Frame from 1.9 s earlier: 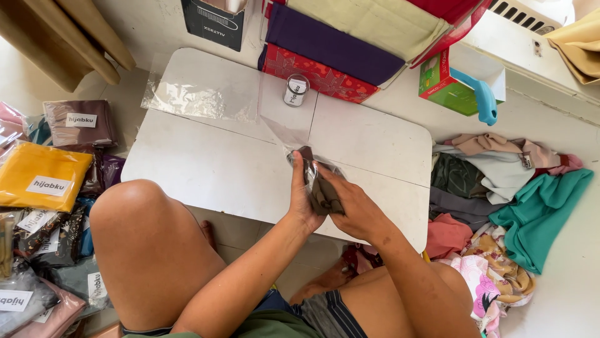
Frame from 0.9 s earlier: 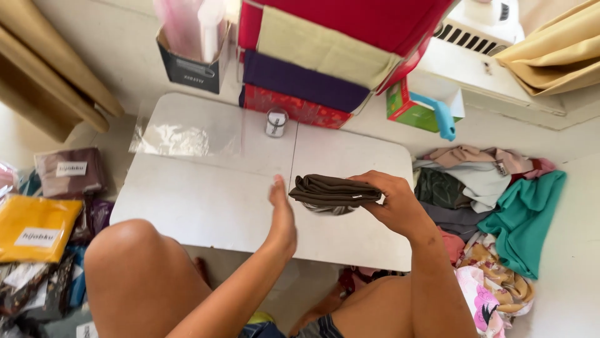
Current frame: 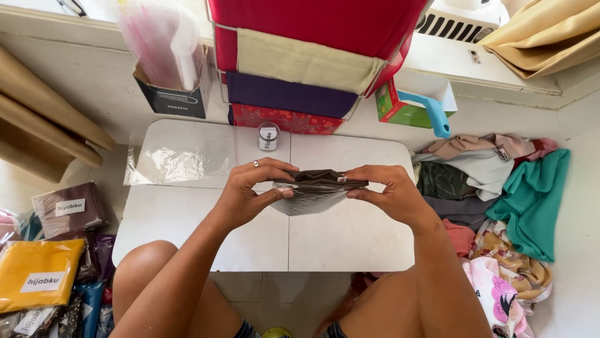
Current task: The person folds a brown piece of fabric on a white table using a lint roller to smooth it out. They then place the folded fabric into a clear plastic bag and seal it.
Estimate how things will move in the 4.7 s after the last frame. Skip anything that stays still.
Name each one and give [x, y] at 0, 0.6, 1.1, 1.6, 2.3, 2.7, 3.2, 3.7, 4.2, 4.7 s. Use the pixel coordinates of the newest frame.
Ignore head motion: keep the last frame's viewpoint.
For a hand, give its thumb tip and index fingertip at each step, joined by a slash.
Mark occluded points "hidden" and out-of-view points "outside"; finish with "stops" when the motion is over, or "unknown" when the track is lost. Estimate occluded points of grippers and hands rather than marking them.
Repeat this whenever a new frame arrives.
folded dark brown fabric: [317, 185] [304, 182] [307, 183] [314, 186] [307, 199] [283, 195] [294, 183] [301, 162] [292, 189] [270, 204]
clear plastic bag: [314, 196] [302, 186] [305, 186] [311, 187] [307, 194] [287, 187] [308, 150] [305, 144] [304, 163] [286, 182]
left hand: [293, 191]/[292, 182] [274, 164]/[287, 157] [280, 164]/[286, 171] [286, 159]/[281, 176] [290, 162]/[282, 176] [290, 162]/[282, 173] [277, 190]/[272, 155] [276, 200]/[276, 168] [278, 189]/[277, 177] [266, 181]/[265, 175]
right hand: [348, 194]/[343, 178] [346, 170]/[334, 157] [349, 177]/[344, 176] [358, 179]/[356, 182] [355, 178]/[352, 182] [296, 214]/[300, 159] [316, 174]/[313, 149] [307, 194]/[311, 167] [304, 188]/[306, 168] [300, 185]/[298, 179]

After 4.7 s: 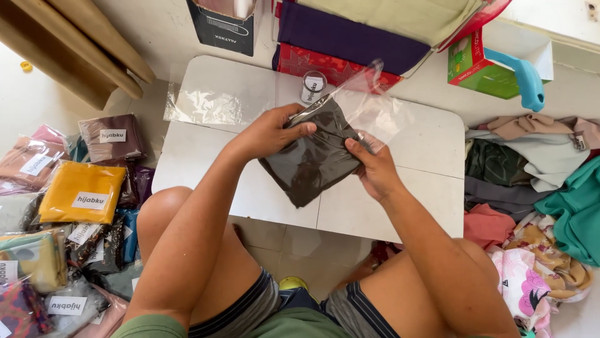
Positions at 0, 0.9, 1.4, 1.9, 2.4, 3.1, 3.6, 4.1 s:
folded dark brown fabric: [312, 155] [296, 154] [294, 159] [301, 156] [297, 158] [297, 162] stops
clear plastic bag: [333, 134] [309, 153] [308, 157] [313, 155] [313, 156] [312, 160] stops
white hijabku label: hidden hidden hidden [395, 156] [361, 152] [351, 146] [341, 152] [331, 157]
left hand: [315, 129]/[312, 123] [303, 183]/[318, 163] [303, 189]/[310, 155] [297, 175]/[302, 146] [307, 164]/[302, 139] [295, 156]/[287, 134] [283, 158]/[274, 139] [285, 162]/[275, 144]
right hand: [347, 140]/[345, 133] [318, 79]/[316, 72] [309, 79]/[310, 79] [403, 159]/[406, 154] [366, 155]/[366, 149] [350, 147]/[353, 142] [343, 153]/[342, 146] [337, 160]/[338, 153]

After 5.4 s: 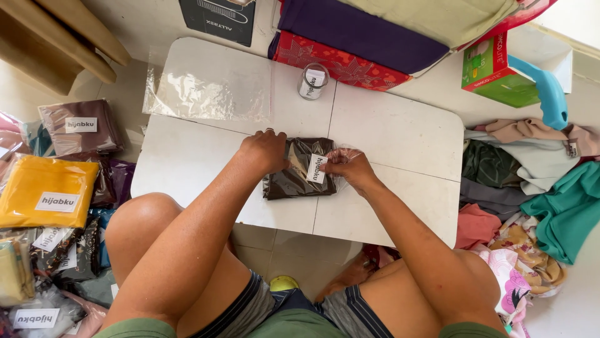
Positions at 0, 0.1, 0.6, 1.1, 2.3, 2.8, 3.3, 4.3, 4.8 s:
folded dark brown fabric: [298, 168] [298, 168] [298, 166] [296, 163] [300, 175] [351, 134] [354, 145] [350, 140] [334, 157]
clear plastic bag: [310, 168] [311, 168] [311, 166] [308, 163] [309, 162] [352, 129] [356, 137] [350, 138] [335, 156]
white hijabku label: [317, 168] [315, 168] [308, 163] [304, 162] [304, 169] hidden hidden [347, 150] [338, 154]
left hand: [288, 166]/[277, 143] [288, 166]/[277, 144] [287, 166]/[276, 144] [286, 166]/[275, 144] [316, 133]/[285, 117] [339, 128]/[334, 125] [343, 122]/[341, 132] [346, 158]/[338, 129] [328, 148]/[311, 125]
right hand: [323, 169]/[327, 160] [322, 168]/[326, 160] [327, 163]/[324, 148] [327, 170]/[323, 147] [345, 159]/[347, 154] [389, 152]/[397, 138] [402, 143]/[400, 145] [367, 163]/[375, 146] [360, 155]/[380, 137]

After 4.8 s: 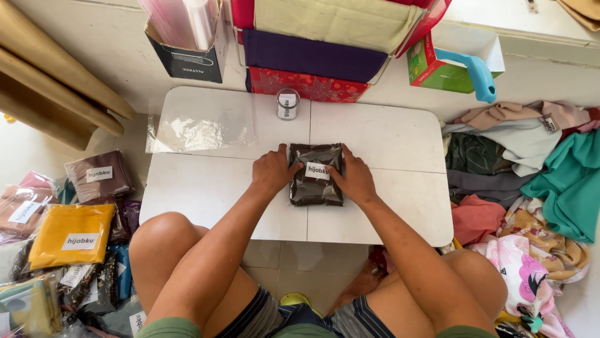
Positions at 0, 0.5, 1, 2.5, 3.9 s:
folded dark brown fabric: [315, 175] [313, 173] [313, 173] [325, 142] outside
clear plastic bag: [315, 174] [313, 173] [313, 173] [325, 139] outside
white hijabku label: [318, 171] [316, 166] [316, 166] [327, 136] outside
left hand: [299, 165]/[282, 149] [311, 171]/[314, 145] [311, 172]/[314, 145] [313, 129]/[303, 124] outside
right hand: [327, 166]/[345, 147] [318, 164]/[319, 142] [315, 163]/[319, 142] [345, 126]/[350, 122] [322, 122]/[323, 123]

